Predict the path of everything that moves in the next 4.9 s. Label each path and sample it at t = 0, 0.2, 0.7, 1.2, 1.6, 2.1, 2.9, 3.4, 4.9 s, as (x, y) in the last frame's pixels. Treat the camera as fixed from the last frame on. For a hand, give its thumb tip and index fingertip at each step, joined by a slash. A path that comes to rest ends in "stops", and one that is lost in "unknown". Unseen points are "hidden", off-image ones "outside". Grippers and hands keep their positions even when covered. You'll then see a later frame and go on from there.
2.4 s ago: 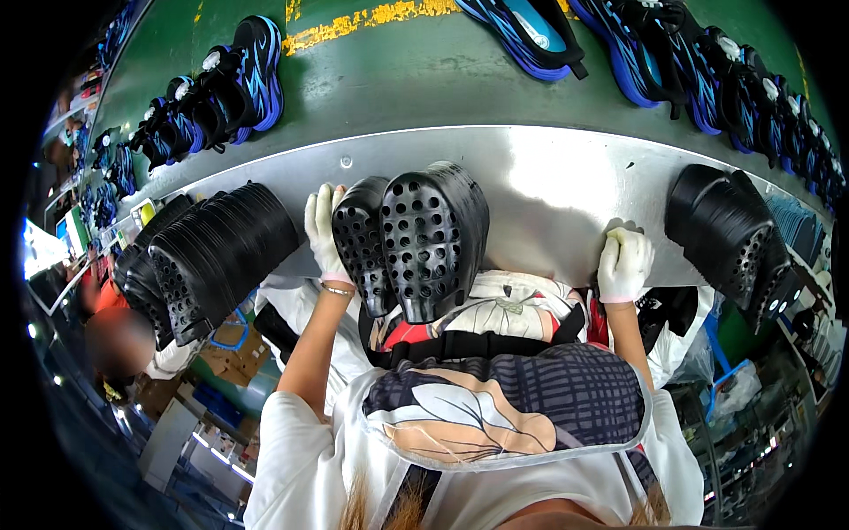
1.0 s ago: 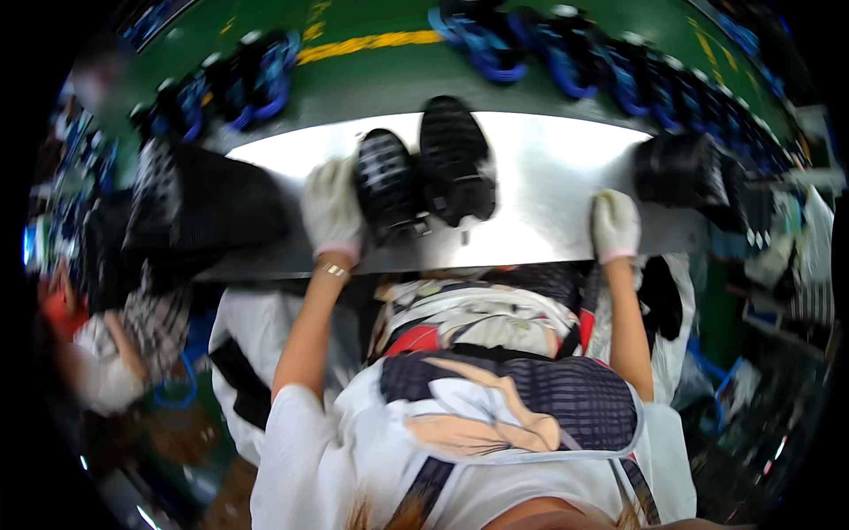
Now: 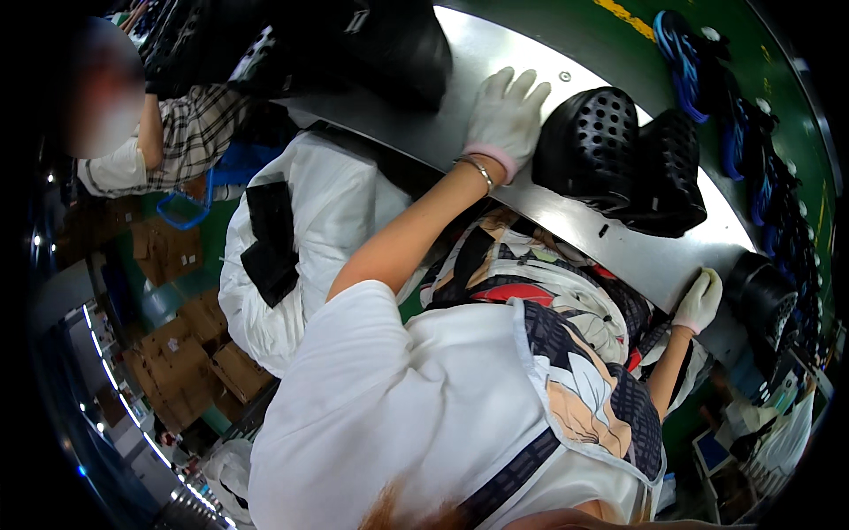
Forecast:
stack of black perforated shoe inserts: (586, 148) (586, 148) (608, 158) (662, 199) (673, 227) stops
stack of black perforated shoe inserts: (666, 172) (666, 172) (675, 187) (717, 239) (693, 238) (715, 266) stops
black and blue sneaker: outside outside outside outside outside outside (637, 32) (637, 32) (627, 19)
black and blue sneaker: outside outside outside outside outside outside outside (584, 9) (584, 9)
black perforated shoe insert: hidden hidden hidden hidden hidden hidden (737, 243) (750, 155) hidden
left hand: (534, 110)/(546, 88) (529, 111)/(539, 91) (561, 96)/(593, 104) (631, 140)/(633, 125) outside outside (653, 59)/(649, 40) (734, 74)/(757, 139) (642, 80)/(629, 78)
right hand: (706, 274)/(705, 270) (701, 274)/(701, 270) (676, 211)/(679, 177) (708, 265)/(710, 235) (695, 264)/(695, 252) (694, 260)/(695, 250) (719, 285)/(742, 265) (747, 238)/(783, 200) (637, 32)/(642, 37)

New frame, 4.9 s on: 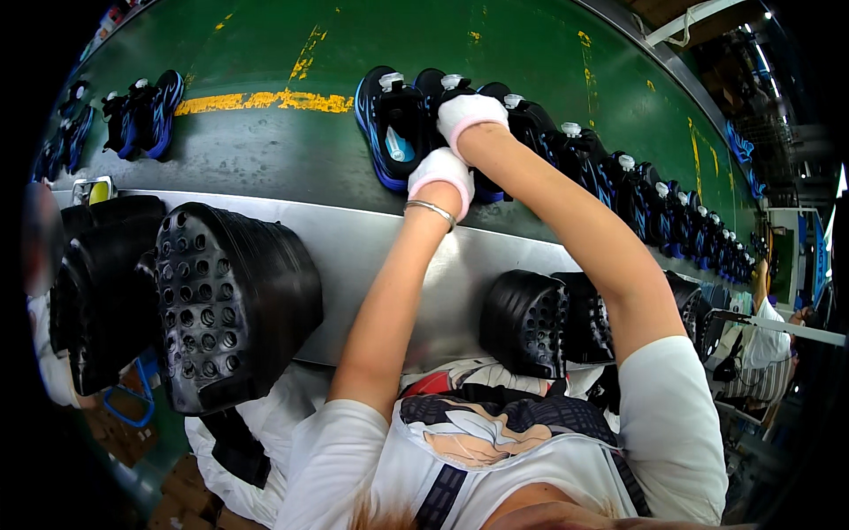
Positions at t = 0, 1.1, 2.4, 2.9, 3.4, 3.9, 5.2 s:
black and blue sneaker: (438, 113) (413, 123) stops
black and blue sneaker: (389, 127) (379, 119) (361, 97) (337, 95) stops
black and blue sneaker: (507, 138) (507, 138) (507, 138) (491, 145) (519, 169) (528, 179) (491, 140)
black and blue sneaker: (549, 153) (549, 153) (549, 153) (547, 164) (565, 189) stops
black perforated shoe insert: hidden hidden hidden (565, 325) (565, 325) (565, 348) (515, 152)
left hand: (467, 172)/(455, 172) (379, 110)/(347, 95) (351, 83)/(331, 77) (505, 190)/(495, 171) (519, 212)/(512, 173) (517, 242)/(511, 222) (509, 206)/(506, 190)
right hand: (449, 126)/(457, 124) (600, 247)/(598, 237) (604, 231)/(599, 217) (565, 194)/(566, 179) (569, 361)/(586, 339) (570, 384)/(594, 359) (537, 170)/(551, 165)

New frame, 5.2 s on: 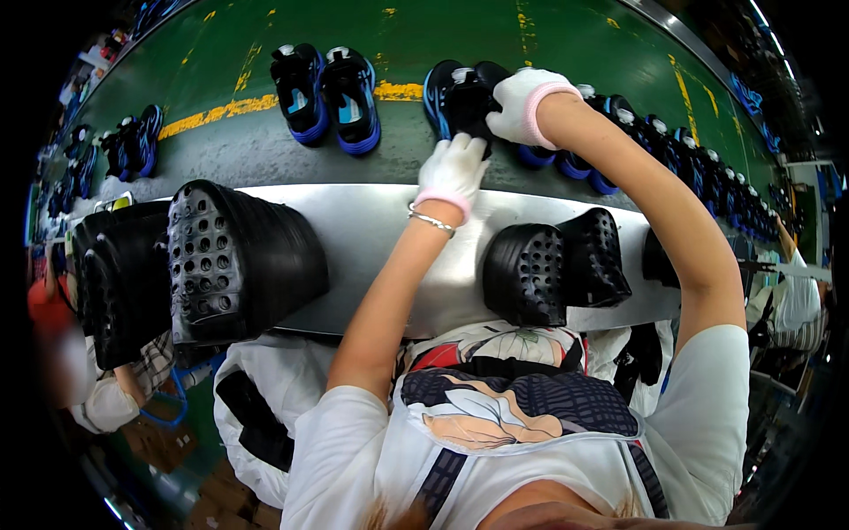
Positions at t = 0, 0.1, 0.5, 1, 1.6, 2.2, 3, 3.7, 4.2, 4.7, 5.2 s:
black and blue sneaker: (455, 102) (450, 99) (448, 99) (442, 98) (415, 89) (359, 81) (356, 79) (353, 78) (257, 106) stops
black perforated shoe insert: (475, 106) (469, 101) (470, 105) (455, 107) hidden hidden hidden hidden hidden hidden hidden
black perforated shoe insert: hidden hidden hidden hidden hidden hidden hidden (574, 242) (563, 216) hidden hidden
left hand: (485, 163)/(480, 148) (488, 157)/(482, 146) (487, 159)/(476, 153) (486, 160)/(471, 160) (448, 150)/(435, 139) (389, 126)/(376, 109) (334, 118)/(332, 111) (400, 103)/(381, 107) (385, 101)/(375, 73) (402, 125)/(378, 101) (434, 116)/(414, 97)
right hand: (498, 119)/(516, 114) (491, 114)/(509, 112) (495, 110)/(503, 107) (469, 129)/(477, 123) (406, 119)/(397, 111) (390, 112)/(378, 96) (527, 272)/(534, 232) (563, 293)/(581, 257) (528, 278)/(545, 243) (476, 278)/(490, 233) (488, 270)/(497, 232)

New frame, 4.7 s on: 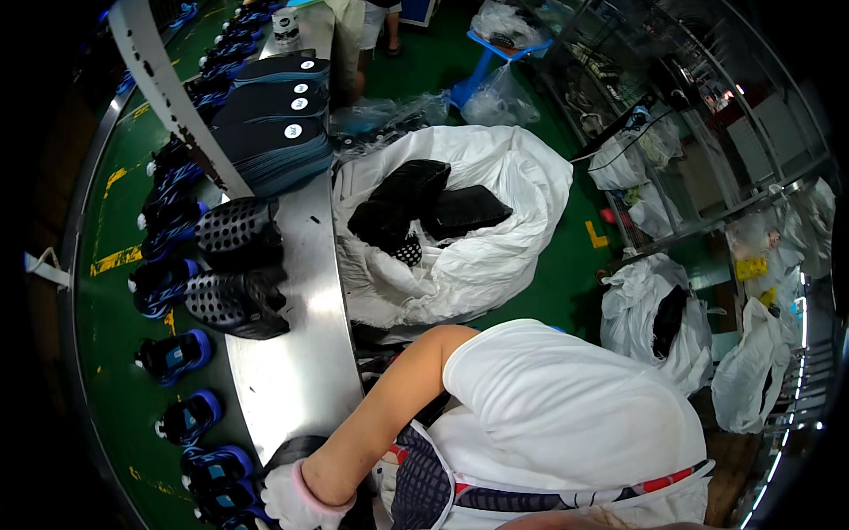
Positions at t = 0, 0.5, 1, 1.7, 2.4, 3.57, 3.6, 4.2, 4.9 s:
left hand: (256, 514)/(248, 521) (240, 492)/(234, 496) (216, 502)/(213, 497) outside/(222, 529) outside (260, 516)/(260, 513) (260, 515)/(260, 513) (257, 517)/(260, 517) outside
right hand: (331, 529)/(297, 512) outside/(292, 521) outside/(273, 525) outside/(264, 526) outside outside/(244, 529) outside/(244, 529) outside outside

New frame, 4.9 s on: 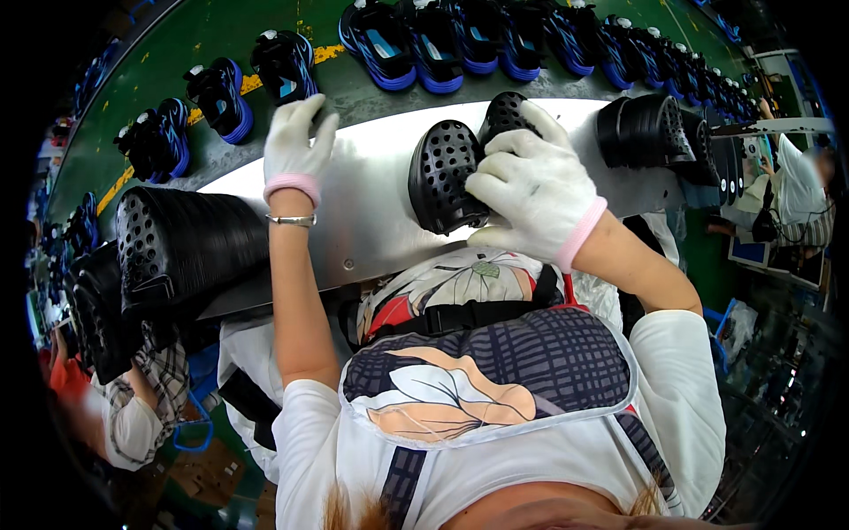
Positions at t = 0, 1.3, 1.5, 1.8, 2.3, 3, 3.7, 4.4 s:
black and blue sneaker: (287, 69) (267, 75) stops
black and blue sneaker: (378, 45) (378, 45) (378, 45) (360, 43) (366, 47) (356, 50) (346, 45) (345, 66)
black perforated shoe insert: (452, 172) (376, 118) (371, 90) (397, 53) (364, 42) hidden hidden hidden
left hand: (330, 116)/(318, 97) (319, 69)/(344, 63) (317, 46)/(345, 49) (382, 78)/(378, 67) (402, 88)/(395, 81) (395, 89)/(387, 91) (386, 87)/(380, 85) (345, 68)/(327, 72)
right hand: (479, 224)/(491, 190) (408, 144)/(432, 114) (394, 112)/(428, 97) (420, 57)/(450, 51) (376, 42)/(402, 40) (377, 59)/(374, 54) (361, 48)/(363, 42) (576, 127)/(573, 120)

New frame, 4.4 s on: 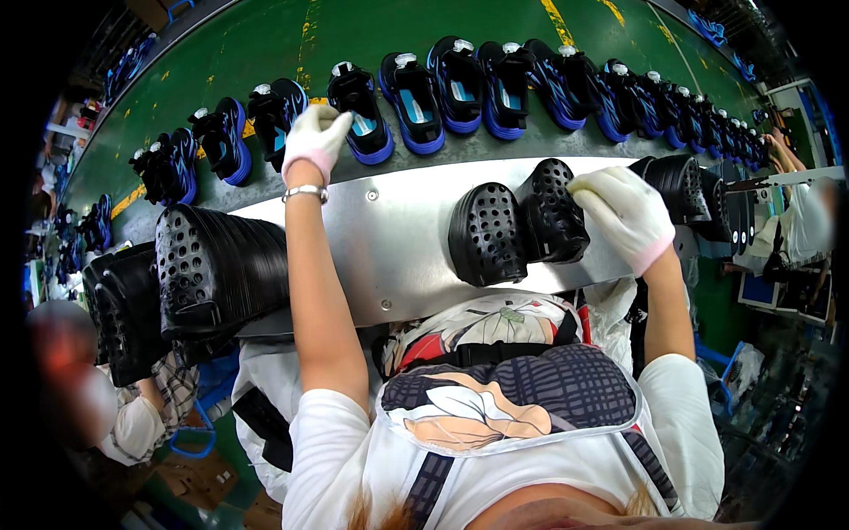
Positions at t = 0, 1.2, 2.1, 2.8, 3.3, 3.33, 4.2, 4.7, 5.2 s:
black and blue sneaker: (276, 119) (272, 127) (251, 135) stops
black and blue sneaker: (359, 113) (341, 111) (319, 117) stops
black and blue sneaker: (413, 102) (413, 102) (413, 102) (372, 90) (367, 92) (366, 92) (362, 91) (369, 101) (391, 108)
black perforated shoe insert: (557, 208) (563, 211) (416, 163) (417, 112) (406, 105) (404, 105) hidden hidden hidden
left hand: (359, 116)/(341, 116) (334, 106)/(307, 104) (411, 177)/(427, 150) (419, 137)/(410, 120) (419, 133)/(414, 121) (419, 132)/(414, 121) (417, 135)/(401, 135) (396, 124)/(373, 110) (421, 159)/(404, 131)
right hand: (583, 199)/(580, 190) (574, 255)/(588, 225) (466, 217)/(491, 184) (428, 111)/(464, 107) (415, 92)/(453, 91) (414, 92)/(450, 89) (383, 108)/(384, 101) (536, 195)/(530, 189) (534, 279)/(539, 251)

